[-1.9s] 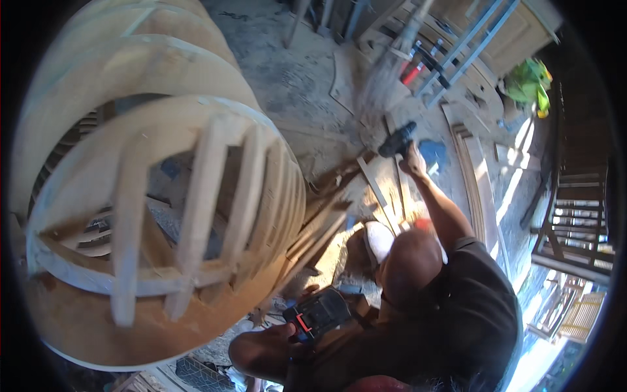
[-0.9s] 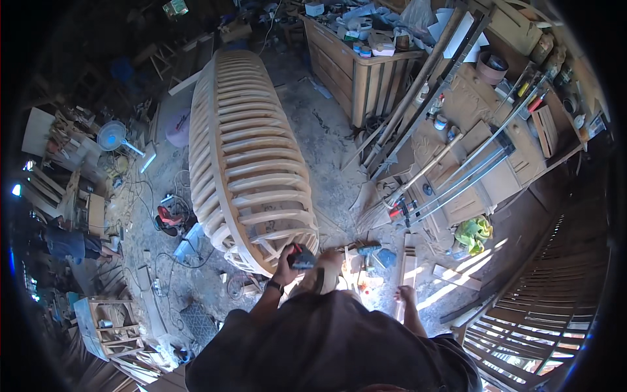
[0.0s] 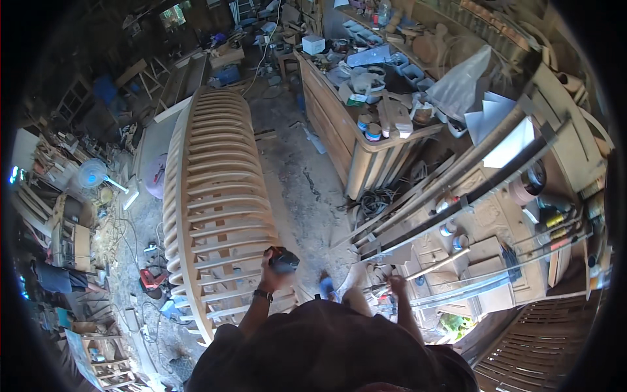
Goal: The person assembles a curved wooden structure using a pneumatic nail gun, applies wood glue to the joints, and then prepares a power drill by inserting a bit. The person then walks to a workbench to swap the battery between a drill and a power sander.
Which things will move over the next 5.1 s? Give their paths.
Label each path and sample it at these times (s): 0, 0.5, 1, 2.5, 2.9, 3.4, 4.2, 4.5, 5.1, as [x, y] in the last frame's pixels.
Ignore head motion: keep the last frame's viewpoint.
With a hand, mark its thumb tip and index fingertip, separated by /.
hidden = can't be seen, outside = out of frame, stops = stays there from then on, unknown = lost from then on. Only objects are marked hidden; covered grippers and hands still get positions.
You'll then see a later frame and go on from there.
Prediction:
black battery pack with red latch: [283, 261] [269, 201] [248, 114] [272, 65] [276, 58] [274, 56] stops
black battery charger: hidden hidden hidden [294, 62] [294, 62] [290, 65] [273, 67] [272, 69] [268, 70]
dark teal-black battery pack: hidden hidden hidden [294, 61] [294, 61] [293, 60] [277, 58] [277, 60] [272, 59]
left hand: [268, 253]/[280, 252] [256, 198]/[266, 197] [239, 114]/[244, 115] [266, 65]/[264, 69] [275, 57]/[272, 62] [277, 55]/[271, 58] [270, 51]/[270, 56] [268, 54]/[269, 58] [264, 57]/[266, 58]
right hand: [386, 277]/[386, 278] [338, 188]/[339, 187] [268, 94]/[268, 96] [279, 51]/[282, 53] [281, 53]/[289, 48] [282, 52]/[290, 48] [272, 50]/[275, 51] [272, 53]/[273, 55] [267, 54]/[268, 54]

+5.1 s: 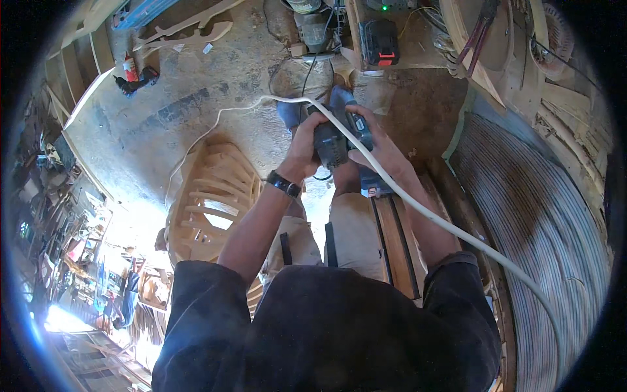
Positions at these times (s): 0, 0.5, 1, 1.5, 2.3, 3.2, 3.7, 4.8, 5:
black battery pack with red latch: [380, 42] [380, 42] [380, 42] [380, 42] [380, 42] [380, 42] [381, 38] [328, 72] [327, 71]
black battery charger: [329, 140] [317, 151] [321, 150] [318, 161] [317, 155] [260, 128] [283, 97] [284, 82] [286, 85]
dark teal-black battery pack: [359, 132] [345, 147] [348, 150] [343, 160] [340, 162] [414, 35] [420, 42] stops
left hand: [325, 114]/[336, 119] [311, 128]/[323, 132] [318, 134]/[329, 138] [313, 145]/[324, 147] [311, 147]/[301, 127] [216, 125]/[256, 79] [237, 96]/[267, 64] [262, 54]/[286, 50] [269, 59]/[293, 55]
right hand: [349, 158]/[352, 109] [339, 169]/[339, 129] [340, 168]/[345, 132] [336, 173]/[340, 145] [334, 171]/[335, 146] [406, 66]/[403, 38] [370, 51]/[406, 43] [341, 117]/[322, 93] [339, 119]/[317, 96]

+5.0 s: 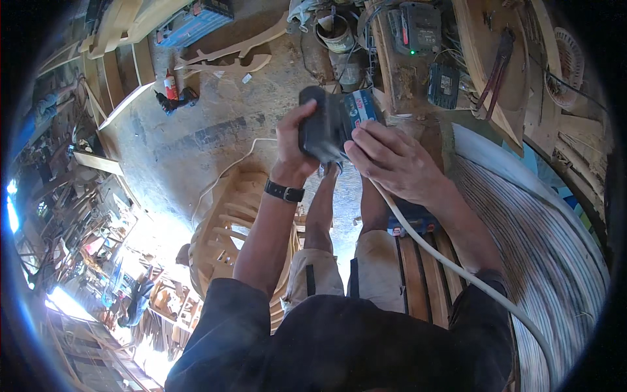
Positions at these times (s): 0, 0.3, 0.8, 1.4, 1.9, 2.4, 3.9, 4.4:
black battery pack with red latch: [362, 118] [365, 132] [391, 114] [420, 92] [410, 93] stops
black battery charger: [322, 124] [321, 135] [353, 92] [415, 75] [407, 73] stops
left hand: [309, 101]/[331, 99] [311, 119]/[330, 105] [353, 112]/[340, 73] [400, 77]/[401, 69] [405, 55]/[386, 26] [412, 54]/[398, 9] [357, 70]/[351, 50] [278, 204]/[274, 197]
right hand: [371, 163]/[352, 142] [366, 172]/[359, 134] [372, 131]/[417, 90] [404, 76]/[444, 71] [404, 23]/[428, 1] [392, 9]/outside [437, 117]/[453, 105] [423, 101]/[456, 84]

